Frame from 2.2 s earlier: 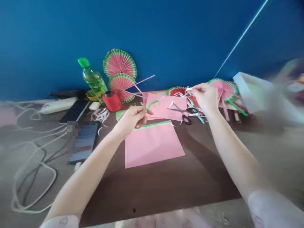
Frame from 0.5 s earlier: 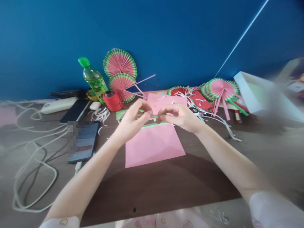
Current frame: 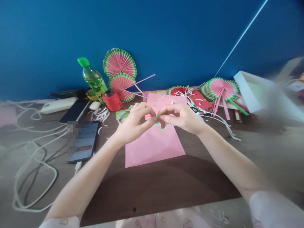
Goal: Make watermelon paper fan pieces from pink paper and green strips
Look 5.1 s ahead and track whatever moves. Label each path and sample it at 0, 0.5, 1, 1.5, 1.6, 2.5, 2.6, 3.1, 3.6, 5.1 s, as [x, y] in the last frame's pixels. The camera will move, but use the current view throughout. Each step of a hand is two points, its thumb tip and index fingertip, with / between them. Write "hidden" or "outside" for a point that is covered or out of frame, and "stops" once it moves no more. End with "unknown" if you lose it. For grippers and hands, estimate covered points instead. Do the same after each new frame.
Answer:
narrow green paper strip: [158, 118] [159, 120] [157, 116] [165, 110] [164, 112] [152, 126] [153, 127] [153, 131] [154, 133] [157, 154]
left hand: [156, 117]/[154, 122] [153, 119]/[153, 123] [147, 115]/[148, 117] [115, 106]/[113, 112] [116, 105]/[113, 112] [151, 122]/[151, 133] [151, 125]/[149, 136] [142, 131]/[139, 135] [135, 135]/[135, 135] [138, 159]/[138, 156]
right hand: [160, 119]/[156, 122] [160, 120]/[156, 123] [161, 117]/[159, 120] [166, 111]/[164, 113] [165, 113]/[162, 114] [156, 127]/[152, 128] [156, 127]/[153, 129] [160, 130]/[162, 135] [168, 135]/[167, 136] [174, 154]/[174, 153]

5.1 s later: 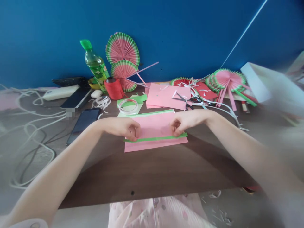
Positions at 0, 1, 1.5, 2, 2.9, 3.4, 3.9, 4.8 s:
narrow green paper strip: [156, 138] [156, 145] stops
left hand: [136, 141]/[136, 140] [137, 146]/[136, 146] [138, 147]/[136, 146] [139, 148]/[137, 148] [138, 149]/[136, 147] [138, 149]/[136, 147] [137, 149]/[136, 148] [135, 150]/[134, 148]

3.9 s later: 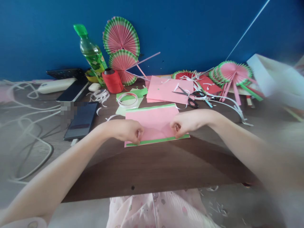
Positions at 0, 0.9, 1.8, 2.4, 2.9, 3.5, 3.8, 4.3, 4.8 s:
left hand: [137, 144]/[136, 143] [135, 145]/[133, 143] [134, 139]/[130, 138] [158, 136]/[167, 127] [157, 137]/[166, 127] [157, 140]/[166, 130] [156, 141]/[168, 140] stops

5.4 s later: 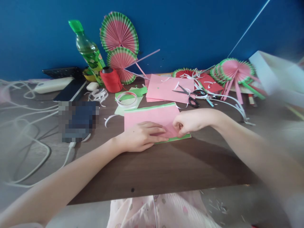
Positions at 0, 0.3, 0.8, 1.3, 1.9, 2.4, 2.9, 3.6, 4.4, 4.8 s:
pale green paper piece: [126, 108] [126, 108] [126, 108] [126, 108] [126, 108] [126, 108] [134, 99] hidden [144, 85] [148, 93]
white tape roll: [127, 99] [127, 99] [127, 99] [127, 99] [127, 99] [127, 99] [127, 90] hidden [129, 91] [129, 91]
left hand: [156, 142]/[169, 141] [156, 143]/[168, 141] [155, 142]/[168, 140] [154, 139]/[166, 133] [135, 109]/[142, 106] [124, 105]/[127, 104] [127, 103]/[130, 103] unknown
right hand: [181, 136]/[185, 134] [180, 134]/[187, 129] [185, 136]/[190, 127] [175, 110]/[175, 112] [155, 107]/[154, 104] [155, 111]/[152, 107] [157, 111]/[153, 106] [146, 127]/[139, 125] [152, 100]/[150, 106] [155, 100]/[159, 102]

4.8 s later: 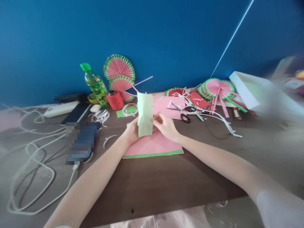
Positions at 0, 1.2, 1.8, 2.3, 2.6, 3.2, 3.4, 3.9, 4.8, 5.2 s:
pale green paper piece: [145, 115] [143, 115] [142, 115] [137, 113] [124, 107] stops
black-handled scissors: [181, 111] [179, 111] [176, 97] [168, 104] [153, 119] [150, 120] stops
left hand: [142, 115]/[152, 114] [144, 118]/[147, 115] [143, 119]/[147, 117] [142, 118]/[142, 113] [131, 111]/[130, 108] [128, 109]/[127, 104] stops
right hand: [152, 120]/[155, 122] [186, 115]/[180, 108] [182, 101]/[178, 92] [169, 109]/[166, 103] [155, 127]/[154, 123] [149, 128]/[152, 125] stops

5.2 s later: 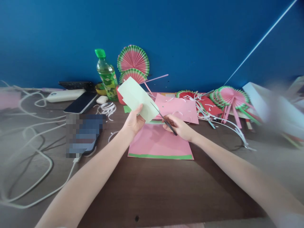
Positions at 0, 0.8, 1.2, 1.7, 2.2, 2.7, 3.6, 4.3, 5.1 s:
pale green paper piece: [138, 99] [138, 100] [139, 103] [145, 107] [147, 110] [147, 110] [153, 114] [157, 119] [159, 125]
black-handled scissors: [163, 118] [164, 119] [164, 119] [165, 119] [166, 119] [166, 119] [167, 119] [168, 117] [169, 116]
left hand: [142, 105]/[140, 100] [142, 105]/[140, 101] [145, 107]/[142, 103] [153, 112]/[150, 109] [154, 114]/[152, 111] [150, 111]/[150, 110] [153, 113]/[154, 113] [155, 116]/[156, 117] [158, 121]/[158, 123]

